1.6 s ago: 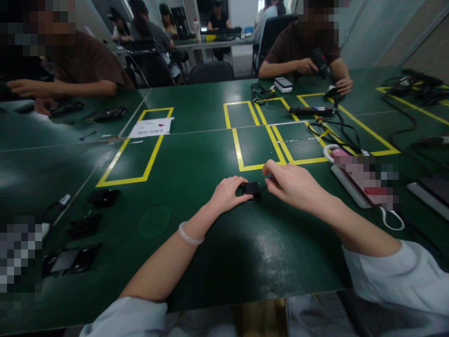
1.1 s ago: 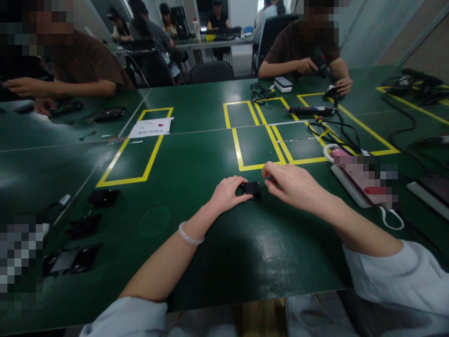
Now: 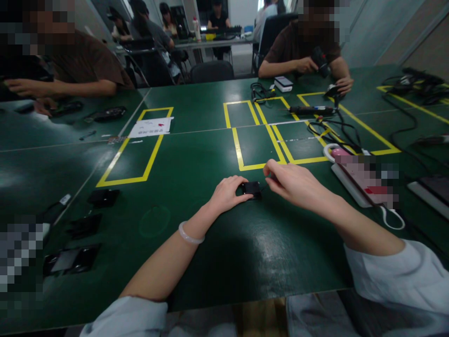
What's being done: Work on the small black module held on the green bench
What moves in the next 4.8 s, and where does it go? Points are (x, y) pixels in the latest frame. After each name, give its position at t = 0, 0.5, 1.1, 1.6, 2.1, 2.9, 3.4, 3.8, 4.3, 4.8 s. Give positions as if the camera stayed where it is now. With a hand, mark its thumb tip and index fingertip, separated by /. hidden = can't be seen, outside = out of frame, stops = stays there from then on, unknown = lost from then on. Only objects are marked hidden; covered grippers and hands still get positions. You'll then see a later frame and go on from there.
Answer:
left hand: (252, 196)/(249, 185) (253, 196)/(249, 185) (253, 195)/(249, 185) (253, 196)/(249, 185) (254, 196)/(256, 180) (252, 195)/(251, 183) stops

